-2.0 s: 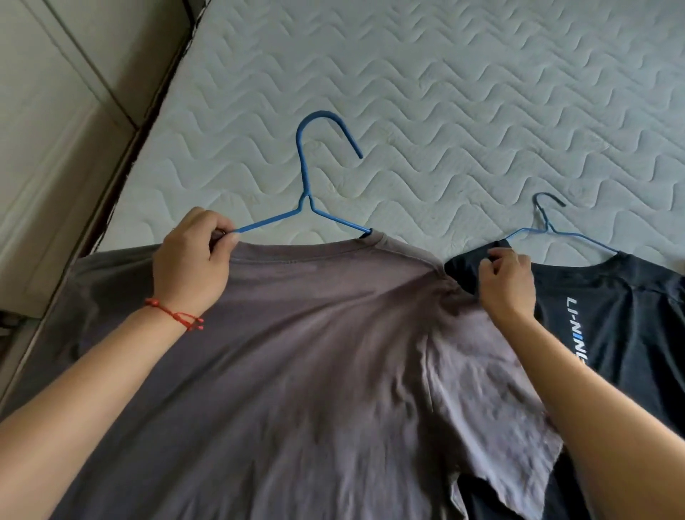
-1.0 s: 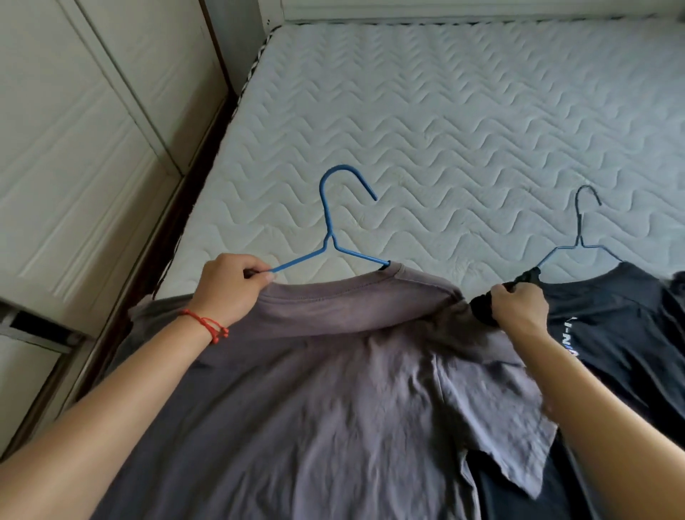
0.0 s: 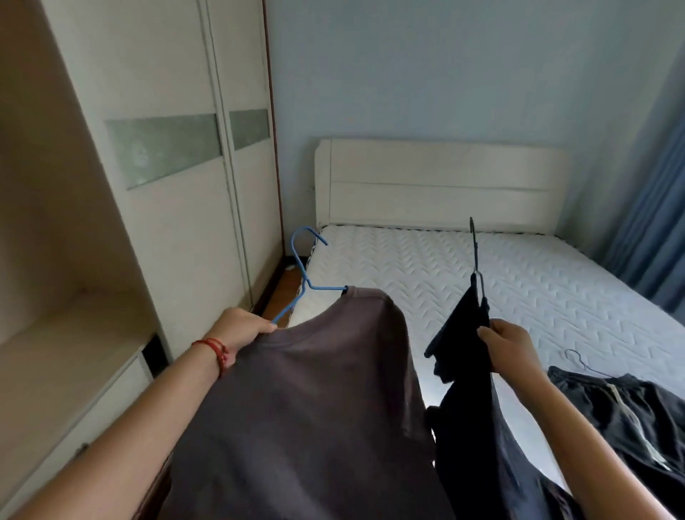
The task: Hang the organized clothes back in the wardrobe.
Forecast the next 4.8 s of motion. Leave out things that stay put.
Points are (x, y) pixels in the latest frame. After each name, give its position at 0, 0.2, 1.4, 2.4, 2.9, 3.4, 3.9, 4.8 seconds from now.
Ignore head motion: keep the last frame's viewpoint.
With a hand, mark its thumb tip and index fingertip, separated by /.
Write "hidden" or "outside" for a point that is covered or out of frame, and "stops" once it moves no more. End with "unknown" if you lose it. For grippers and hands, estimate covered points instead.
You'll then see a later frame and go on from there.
gray T-shirt on blue hanger: (310, 429) (275, 439) outside outside outside outside outside outside
black Li-Ning T-shirt on hanger: (476, 423) (460, 416) (196, 284) (100, 230) (88, 190) (55, 139) (39, 105) (16, 105)
left hand: (277, 327)/(277, 330) (236, 324)/(241, 323) outside outside outside outside outside outside
right hand: (480, 330)/(476, 341) (478, 316)/(468, 334) (174, 153)/(190, 192) (60, 128)/(57, 148) (54, 93)/(63, 119) (21, 46)/(24, 64) outside outside

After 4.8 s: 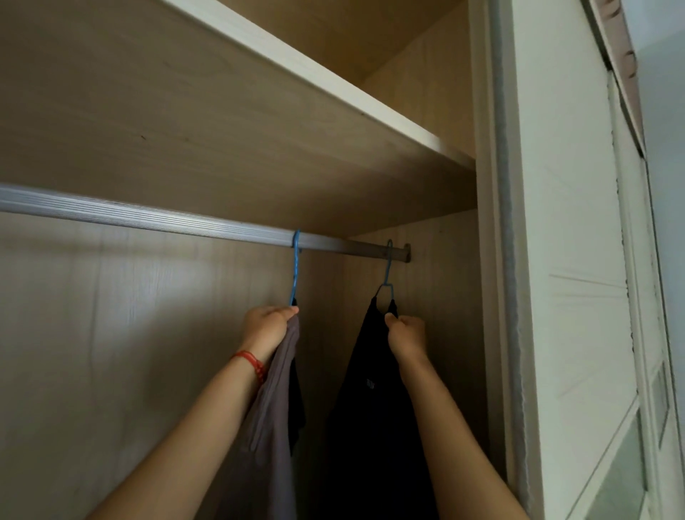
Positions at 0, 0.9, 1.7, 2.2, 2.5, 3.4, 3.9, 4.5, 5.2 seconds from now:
gray T-shirt on blue hanger: (270, 445) (230, 463) (300, 496) (300, 496) (300, 496) hidden hidden hidden hidden
black Li-Ning T-shirt on hanger: (377, 429) (379, 441) (404, 446) (404, 446) (404, 446) hidden hidden hidden hidden
left hand: (298, 308)/(296, 307) (262, 306)/(262, 305) outside unknown
right hand: (386, 314)/(382, 324) (385, 324)/(386, 321) outside outside outside unknown

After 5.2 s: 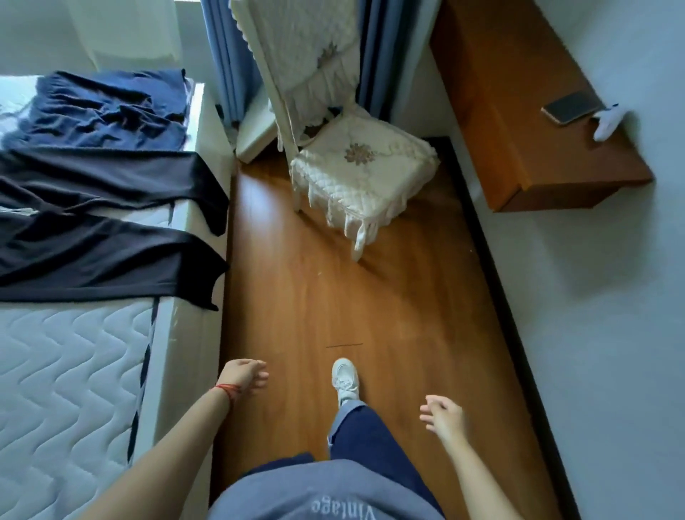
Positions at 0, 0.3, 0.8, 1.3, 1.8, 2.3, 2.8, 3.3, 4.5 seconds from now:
black drawstring trousers on hanger: (96, 225) (96, 225) (96, 225) (96, 225) (96, 225) (96, 225) (96, 225) (62, 232) (39, 192)
navy shorts on hanger: (112, 110) (112, 110) (112, 110) (112, 110) (112, 110) (112, 110) (112, 110) (92, 117) (70, 88)
left hand: (260, 366)/(266, 368) (240, 329)/(245, 328) (188, 239)/(190, 234) (140, 148)/(142, 141) (137, 151)/(139, 147) (51, 141)/(52, 136) outside outside outside
right hand: (430, 404)/(424, 402) (394, 280)/(388, 284) (313, 174)/(309, 176) (251, 119)/(245, 117) (150, 69)/(150, 76) (91, 75)/(87, 78) (23, 94)/(22, 100) (14, 132)/(27, 133) outside

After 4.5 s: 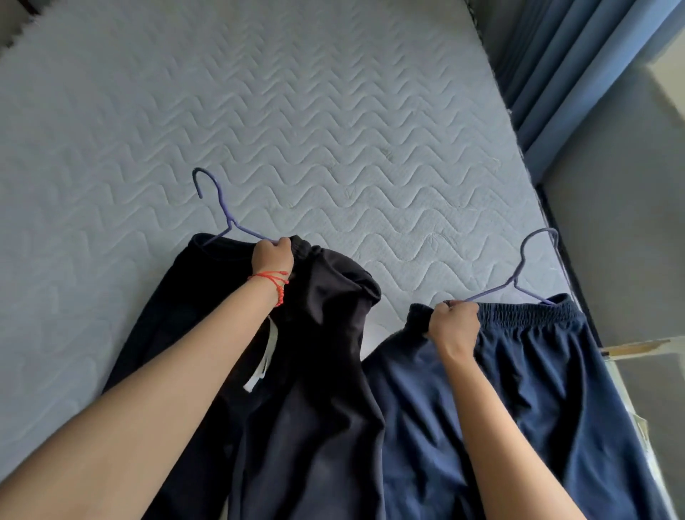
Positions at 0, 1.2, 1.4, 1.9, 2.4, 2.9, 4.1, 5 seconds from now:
black drawstring trousers on hanger: (273, 391) outside outside hidden hidden hidden hidden hidden
navy shorts on hanger: (514, 418) outside hidden hidden hidden hidden hidden hidden

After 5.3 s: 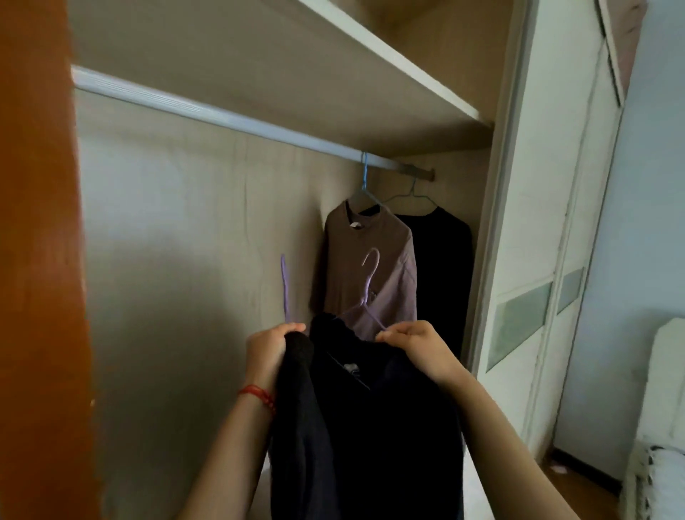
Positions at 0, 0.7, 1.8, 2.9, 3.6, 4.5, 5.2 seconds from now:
gray T-shirt on blue hanger: (369, 284) (369, 284) (369, 284) (369, 284) (369, 284) (382, 276) (385, 272)
black drawstring trousers on hanger: (300, 440) (351, 275) (270, 232) (223, 252) (231, 254) (393, 240) (393, 240)
navy shorts on hanger: (391, 434) (361, 296) (310, 261) (293, 272) (278, 282) (315, 276) (292, 283)
left hand: (300, 326)/(305, 321) (273, 207)/(274, 210) (214, 142)/(203, 149) (171, 168)/(160, 172) (169, 162)/(156, 170) (333, 197)/(320, 200) (312, 196)/(310, 207)
right hand: (378, 334)/(373, 344) (369, 215)/(361, 222) (322, 175)/(312, 180) (298, 195)/(293, 203) (298, 190)/(299, 202) (383, 213)/(376, 209) (380, 209)/(378, 215)

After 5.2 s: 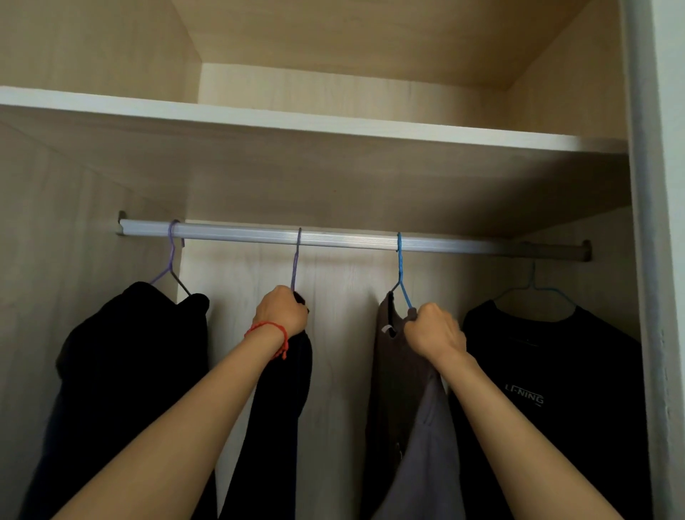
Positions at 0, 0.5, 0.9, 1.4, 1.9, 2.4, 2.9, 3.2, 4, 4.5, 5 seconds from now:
gray T-shirt on blue hanger: (412, 429) (416, 432) (427, 438) (438, 448) (434, 466) (432, 498) (432, 498) (432, 498) hidden hidden hidden
navy shorts on hanger: (270, 418) (314, 418) (314, 421) (284, 420) (295, 438) (310, 462) (295, 463) (295, 463) (295, 463) hidden hidden
cream sliding wardrobe door: (664, 289) (664, 289) (664, 289) (664, 289) (664, 289) (664, 289) outside outside (379, 343) (161, 329) (96, 324)
left hand: (295, 304)/(296, 317) (310, 306)/(305, 311) (308, 304)/(308, 303) (301, 307)/(300, 313) (312, 314)/(308, 319) (325, 344)/(305, 303) (306, 376)/(293, 338) (297, 387)/(288, 350) outside outside outside
right hand: (412, 318)/(414, 325) (426, 317)/(429, 327) (429, 321)/(433, 330) (431, 325)/(436, 339) (436, 338)/(433, 349) (621, 359)/(615, 318) (654, 395)/outside (629, 396)/outside (297, 408)/(358, 358) (71, 419)/(121, 372) outside

